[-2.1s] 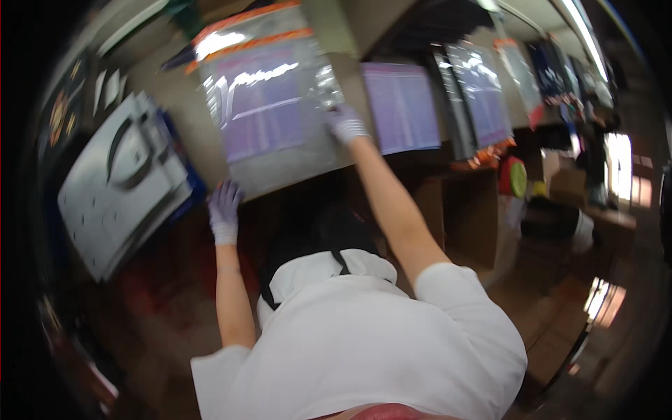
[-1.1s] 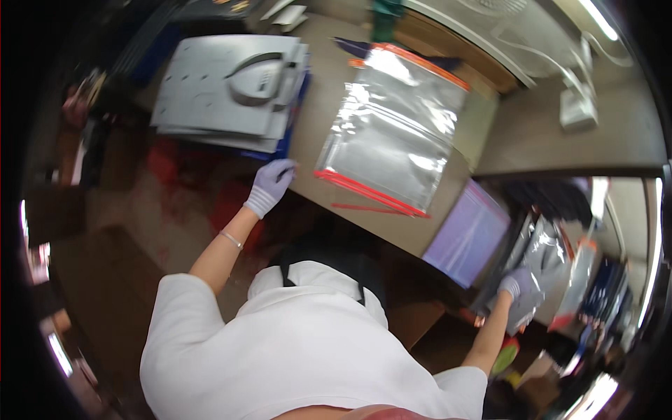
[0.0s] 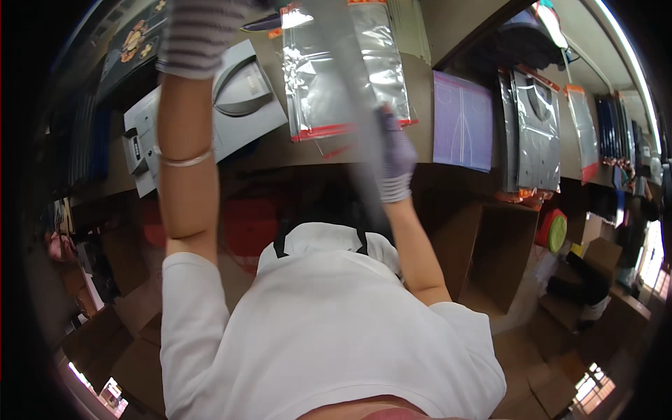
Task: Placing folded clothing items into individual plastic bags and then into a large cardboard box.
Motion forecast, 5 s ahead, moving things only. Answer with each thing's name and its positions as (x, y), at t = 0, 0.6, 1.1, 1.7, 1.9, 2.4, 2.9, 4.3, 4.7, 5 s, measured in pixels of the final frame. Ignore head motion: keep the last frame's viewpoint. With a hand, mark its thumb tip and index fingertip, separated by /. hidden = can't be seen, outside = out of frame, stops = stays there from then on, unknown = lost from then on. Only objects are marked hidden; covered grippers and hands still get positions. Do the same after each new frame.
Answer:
gray paper shirt: (352, 89) (463, 144) (401, 149) (393, 202) (390, 180) (404, 171) (388, 174) (383, 148) (387, 141) (390, 117)
clear plastic bag with orange header: (341, 68) (345, 71) (337, 65) (344, 57) (346, 57) (340, 57) (342, 56) (369, 88) (385, 129) (387, 112)
right hand: (380, 128)/(389, 109) (467, 215)/(475, 213) (435, 218)/(437, 210) (457, 246)/(458, 233) (437, 215)/(438, 208) (440, 224)/(444, 214) (429, 227)/(429, 214) (437, 134)/(437, 130) (438, 199)/(433, 199) (447, 173)/(445, 172)

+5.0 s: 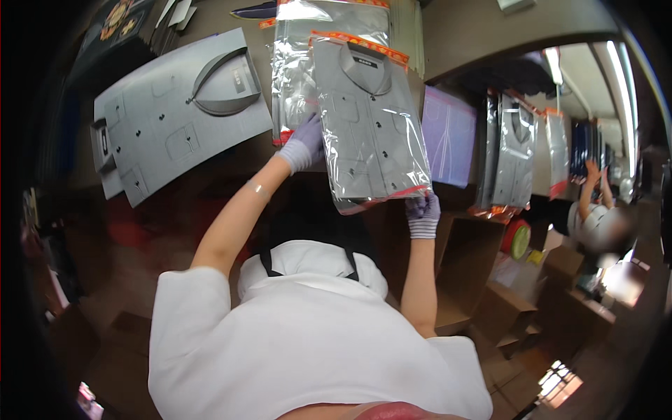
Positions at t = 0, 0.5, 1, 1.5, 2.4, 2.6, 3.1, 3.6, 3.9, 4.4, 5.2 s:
gray paper shirt: (371, 126) (378, 143) (446, 126) (492, 125) (382, 100) (380, 100) (404, 99) (377, 117) (345, 116) (342, 121) (330, 105)
clear plastic bag with orange header: (371, 122) (377, 139) (445, 121) (491, 121) (382, 96) (379, 97) (406, 95) (378, 113) (345, 114) (342, 120) (330, 102)
folded purple paper trousers: (448, 136) (448, 136) (448, 136) (448, 136) (444, 140) (449, 162) (422, 199) (372, 92) (352, 95) (352, 103) (343, 95)
clear plastic bag with orange header: hidden (313, 83) (320, 95) (355, 79) hidden hidden hidden hidden hidden hidden hidden
left hand: (328, 144)/(336, 130) (297, 91)/(298, 87) (309, 48)/(299, 48) (328, 41)/(324, 39) (362, 157)/(362, 149) (358, 147)/(356, 145) (385, 140)/(384, 135) (364, 153)/(365, 149) (299, 165)/(303, 169) (293, 175)/(298, 176) (246, 148)/(272, 141)
right hand: (425, 187)/(423, 186) (451, 191)/(438, 191) (502, 227)/(506, 226) (531, 229)/(543, 224) (432, 171)/(421, 187) (443, 199)/(436, 200) (397, 238)/(389, 252) (362, 152)/(363, 143) (356, 186)/(357, 180) (320, 183)/(320, 177) (377, 154)/(372, 152)

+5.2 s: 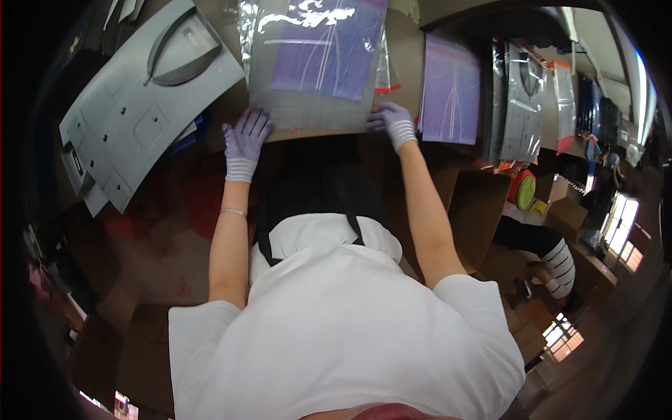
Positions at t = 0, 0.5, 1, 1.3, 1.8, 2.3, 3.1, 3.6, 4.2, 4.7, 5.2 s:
gray paper shirt: (313, 63) (424, 68) (564, 148) (540, 103) stops
clear plastic bag with orange header: (313, 60) (426, 65) (564, 148) (540, 103) stops
folded purple paper trousers: (328, 50) (424, 62) (522, 89) (544, 99) (539, 106) stops
gray paper shirt: (147, 103) (147, 103) (147, 103) (147, 103) (154, 106) (319, 212) (431, 118) (422, 114) (453, 123) (456, 125) (479, 121)
clear plastic bag with orange header: hidden hidden hidden hidden hidden hidden outside outside (306, 4) (324, 53) (310, 34)
left hand: (226, 122)/(254, 109) (225, 124)/(248, 113) (242, 126)/(253, 119) (210, 119)/(229, 118) (258, 150)/(244, 171) (213, 271)/(235, 244) outside outside (292, 40)/(303, 35) (310, 104)/(314, 88) (296, 9)/(312, 9)
right hand: (374, 110)/(368, 109) (463, 128)/(467, 115) (552, 127)/(552, 129) (512, 83)/(511, 82) (457, 102)/(455, 87) (399, 175)/(388, 144) (446, 207)/(451, 202) (414, 189)/(428, 180) (427, 192)/(439, 186) (425, 195)/(436, 189) (448, 192)/(459, 185)

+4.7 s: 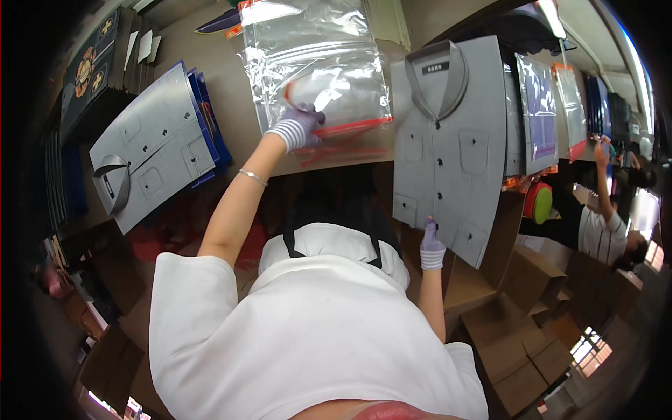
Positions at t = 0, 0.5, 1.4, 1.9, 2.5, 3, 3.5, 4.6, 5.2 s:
gray paper shirt: (449, 147) (469, 140) (438, 112) (471, 175) (422, 161) (427, 185) (373, 178) (374, 158) (361, 139)
clear plastic bag with orange header: (326, 89) (309, 74) (300, 83) (314, 78) (305, 71) (298, 63) (305, 74) (316, 83) (323, 66)
left hand: (317, 138)/(320, 123) (293, 52)/(309, 49) (295, 117)/(295, 119) (326, 123)/(327, 115) (312, 98)/(314, 101) (286, 97)/(284, 94) (281, 131)/(278, 123) (293, 147)/(288, 143) (298, 105)/(294, 105)
right hand: (429, 218)/(441, 210) (450, 213)/(461, 206) (450, 181)/(455, 175) (463, 256)/(473, 246) (432, 245)/(441, 234) (478, 241)/(480, 222) (427, 215)/(425, 200) (411, 222)/(414, 204) (417, 91)/(416, 87)

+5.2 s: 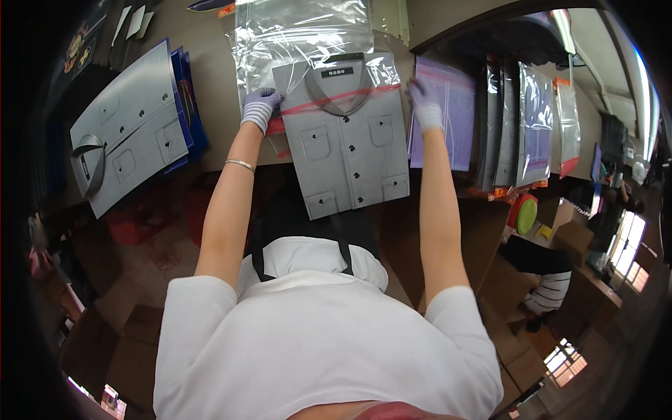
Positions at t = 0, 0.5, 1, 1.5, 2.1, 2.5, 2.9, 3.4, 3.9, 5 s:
gray paper shirt: (344, 134) (357, 128) (405, 145) (339, 89) (362, 72) (347, 106) (325, 104) (322, 113) (303, 104) (569, 180)
clear plastic bag with orange header: (313, 55) (356, 107) (406, 139) (338, 84) (363, 69) (348, 102) (324, 102) (322, 111) (303, 102) (570, 178)
folded purple paper trousers: (445, 113) (445, 113) (445, 113) (440, 117) (388, 195) (334, 71) (324, 85) (325, 92) (308, 89) (564, 174)
left hand: (281, 94)/(278, 93) (301, 186)/(296, 187) (301, 239)/(303, 238) (315, 159)/(316, 153) (350, 121)/(348, 118) (343, 145)/(345, 136) (276, 157)/(284, 167) (280, 165)/(284, 166) (259, 158)/(277, 157) (214, 143)/(234, 133)
right hand: (409, 89)/(409, 85) (410, 176)/(412, 171) (419, 228)/(424, 207) (428, 154)/(418, 169) (386, 248)/(383, 247) (339, 141)/(349, 120) (325, 178)/(326, 168) (310, 178)/(312, 171) (366, 210)/(359, 201) (570, 205)/(575, 193)

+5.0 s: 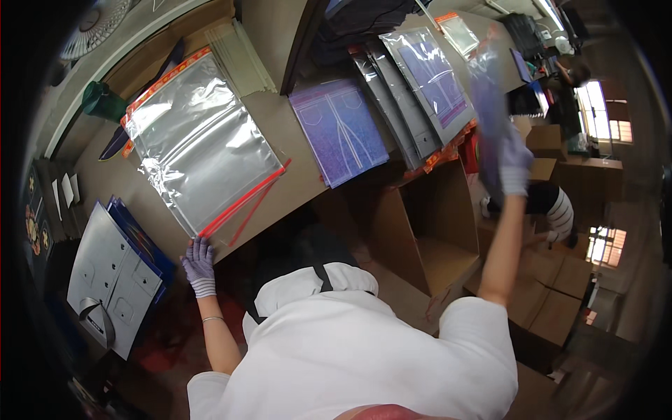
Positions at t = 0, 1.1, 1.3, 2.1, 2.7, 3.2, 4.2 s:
gray paper shirt: (489, 115) (416, 98) (414, 106) stops
clear plastic bag with orange header: (489, 113) (416, 98) (414, 106) stops
gray paper shirt: (112, 278) (111, 286) (114, 282) (212, 188) (359, 179) (324, 190) (287, 246)
clear plastic bag with orange header: (205, 145) (205, 145) (205, 145) (207, 149) (208, 152) (185, 133) (200, 147)
left hand: (180, 254)/(191, 238) (132, 317)/(154, 319) (126, 317)/(140, 316) (152, 271)/(151, 261) (219, 182)/(219, 184) (163, 160)/(161, 156) (191, 177)/(184, 177)
right hand: (504, 138)/(504, 123) (391, 107)/(389, 87) (327, 144)/(322, 128) (302, 213)/(294, 198) (399, 251)/(410, 237) (384, 245)/(386, 234) (351, 250)/(348, 236)

